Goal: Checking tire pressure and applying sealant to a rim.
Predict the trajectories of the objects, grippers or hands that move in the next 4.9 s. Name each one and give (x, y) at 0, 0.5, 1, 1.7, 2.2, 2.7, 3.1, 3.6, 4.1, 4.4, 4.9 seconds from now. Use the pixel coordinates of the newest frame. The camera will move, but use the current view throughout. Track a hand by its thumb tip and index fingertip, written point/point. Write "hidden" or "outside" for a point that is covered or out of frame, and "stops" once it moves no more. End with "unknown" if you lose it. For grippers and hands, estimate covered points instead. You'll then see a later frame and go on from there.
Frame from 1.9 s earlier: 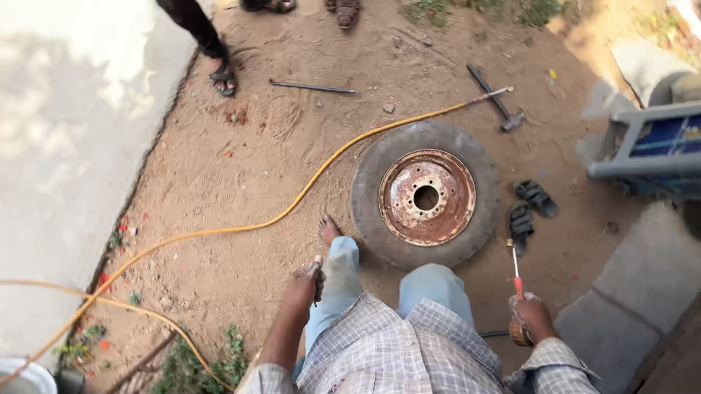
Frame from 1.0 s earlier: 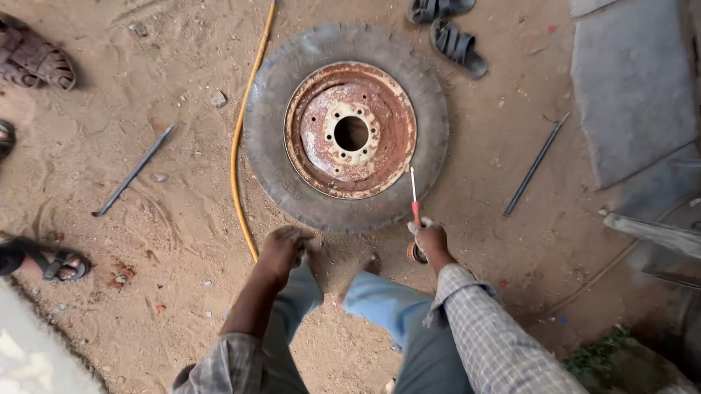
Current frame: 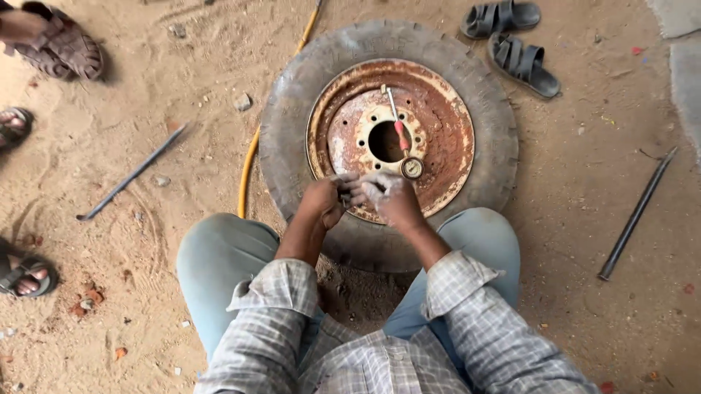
small metal valve tool: (348, 194) (352, 208) (351, 210) (364, 204) (360, 196) (355, 186) (367, 202) (369, 201) stops
left hand: (336, 175)/(356, 176) (346, 187)/(362, 188) (351, 189)/(367, 186) (319, 157)/(325, 160) (333, 163)/(336, 156) (354, 167)/(355, 164) (358, 183)/(350, 169) (342, 174)/(341, 164) stops
right hand: (366, 185)/(366, 179) (364, 201)/(366, 196) (359, 201)/(357, 194) (369, 204)/(370, 197) (375, 178)/(372, 184) (352, 184)/(356, 170) (372, 197)/(376, 193) (377, 195)/(379, 193) stops

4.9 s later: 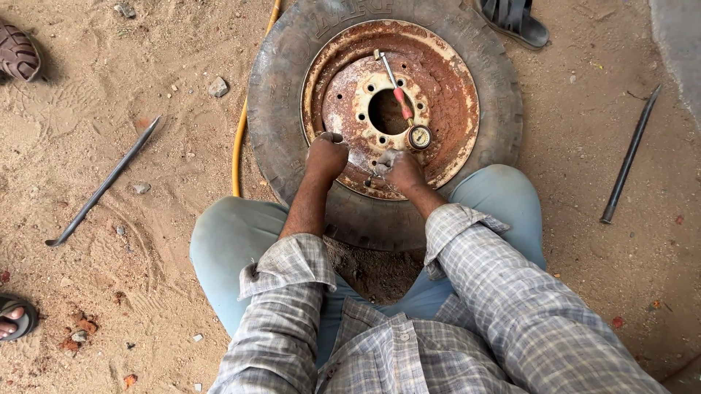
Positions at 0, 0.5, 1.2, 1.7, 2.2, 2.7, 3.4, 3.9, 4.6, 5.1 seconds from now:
yellow air hose: (238, 142) (238, 142) (238, 142) (238, 142) (238, 142) (238, 142) (238, 142) (238, 142) (222, 122) (142, 182)
left hand: (344, 149)/(340, 141) (342, 150)/(341, 140) (342, 150)/(342, 139) (345, 149)/(343, 140) (338, 147)/(336, 136) (321, 133)/(321, 122) (307, 123)/(301, 112) (216, 199)/(208, 202) (236, 205)/(225, 209) (140, 237)/(123, 256)
right hand: (380, 169)/(380, 165) (383, 175)/(389, 173) (382, 175)/(390, 176) (376, 167)/(386, 170) (378, 184)/(377, 170) (379, 187)/(385, 181) (369, 166)/(374, 171) (376, 172)/(377, 171) (364, 190)/(370, 181) (340, 127)/(357, 72)

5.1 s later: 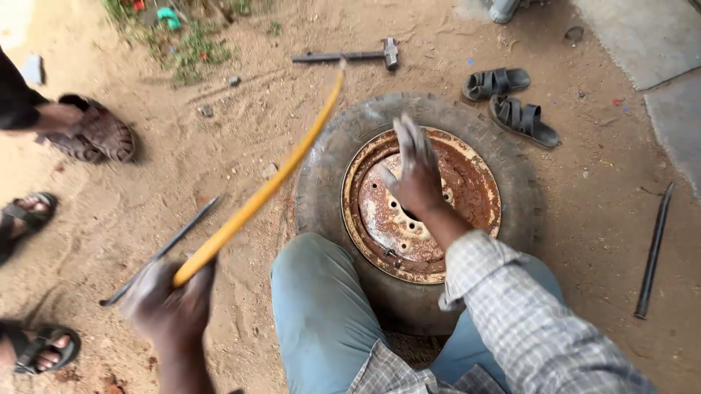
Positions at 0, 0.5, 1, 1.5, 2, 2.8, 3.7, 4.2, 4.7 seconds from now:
yellow air hose: (266, 192) (262, 101) (225, 93) (216, 80) (195, 98) (216, 92) (223, 71) (220, 71) (219, 65)
left hand: (205, 254)/(187, 271) (131, 177)/(92, 181) (396, 203)/(387, 220) (387, 213)/(390, 229) (390, 218)/(389, 231) (394, 223)/(392, 234) (389, 227)/(383, 234) (383, 227)/(375, 233) (387, 221)/(382, 232)
right hand: (377, 170)/(397, 125) (430, 134)/(430, 131) (487, 120)/(482, 145) (511, 120)/(494, 144) (504, 117)/(492, 141) (492, 120)/(486, 144) (476, 124)/(477, 153) stops

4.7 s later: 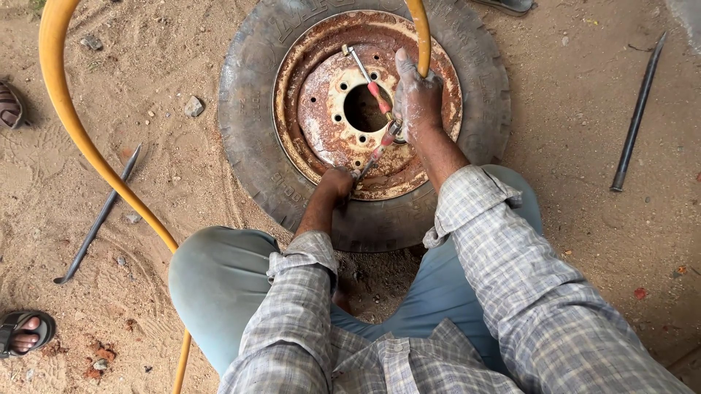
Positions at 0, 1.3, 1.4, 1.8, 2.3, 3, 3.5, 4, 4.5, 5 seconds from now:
yellow air hose: (51, 44) (81, 45) (80, 44) (85, 44) (97, 44) (103, 35) (121, 24) (140, 22) (146, 15) (140, 14)
left hand: (348, 175)/(346, 186) (349, 175)/(347, 184) (349, 177)/(346, 185) (345, 186)/(343, 188) (345, 178)/(349, 181) (347, 176)/(347, 176) (347, 177)/(349, 174) (347, 179)/(348, 176) (349, 175)/(346, 174) (343, 197)/(351, 163)
right hand: (400, 51)/(409, 86) (396, 58)/(398, 86) (395, 57)/(399, 87) (396, 58)/(398, 87) (396, 53)/(399, 84) (400, 52)/(408, 86) (399, 52)/(404, 86) (391, 78)/(397, 108) stops

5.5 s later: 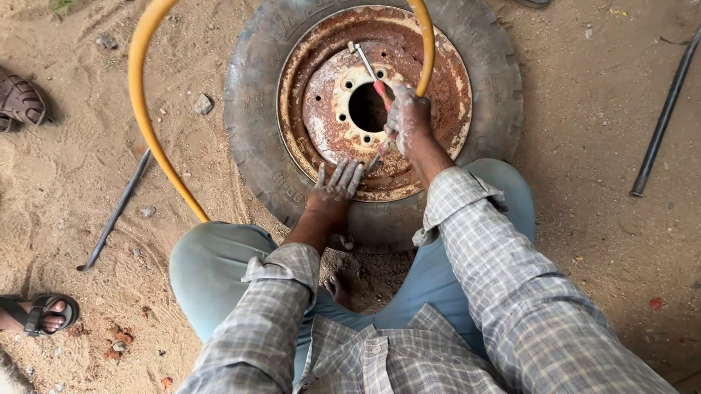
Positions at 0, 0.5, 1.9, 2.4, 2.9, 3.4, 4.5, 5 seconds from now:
yellow air hose: (146, 27) (157, 21) (145, 47) (140, 48) (139, 47) (152, 49) stops
left hand: (352, 238)/(360, 166) (351, 229)/(360, 169) (353, 230)/(358, 172) (350, 220)/(359, 171) stops
right hand: (397, 81)/(402, 103) (409, 84)/(415, 109) (395, 89)/(392, 100) (391, 84)/(401, 107) stops

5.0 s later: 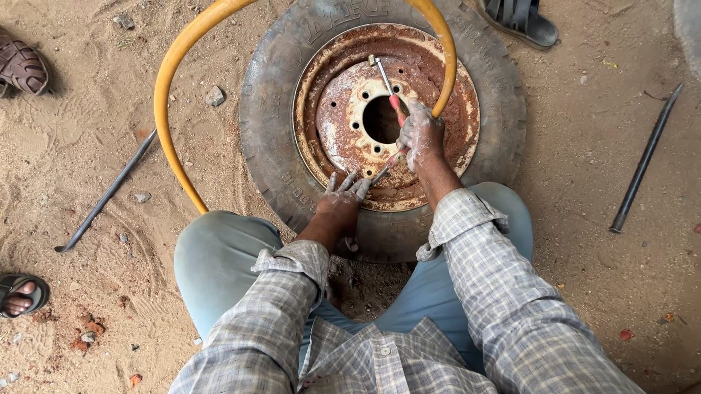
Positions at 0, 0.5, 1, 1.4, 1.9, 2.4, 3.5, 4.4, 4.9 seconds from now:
yellow air hose: (192, 33) (189, 33) (189, 30) (202, 29) (207, 13) (230, 14) (232, 8) (236, 11) (236, 12)
left hand: (352, 227)/(367, 178) (354, 228)/(367, 178) (352, 224)/(368, 178) (353, 222)/(368, 176) (360, 176)/(355, 183) (362, 185)/(362, 195) stops

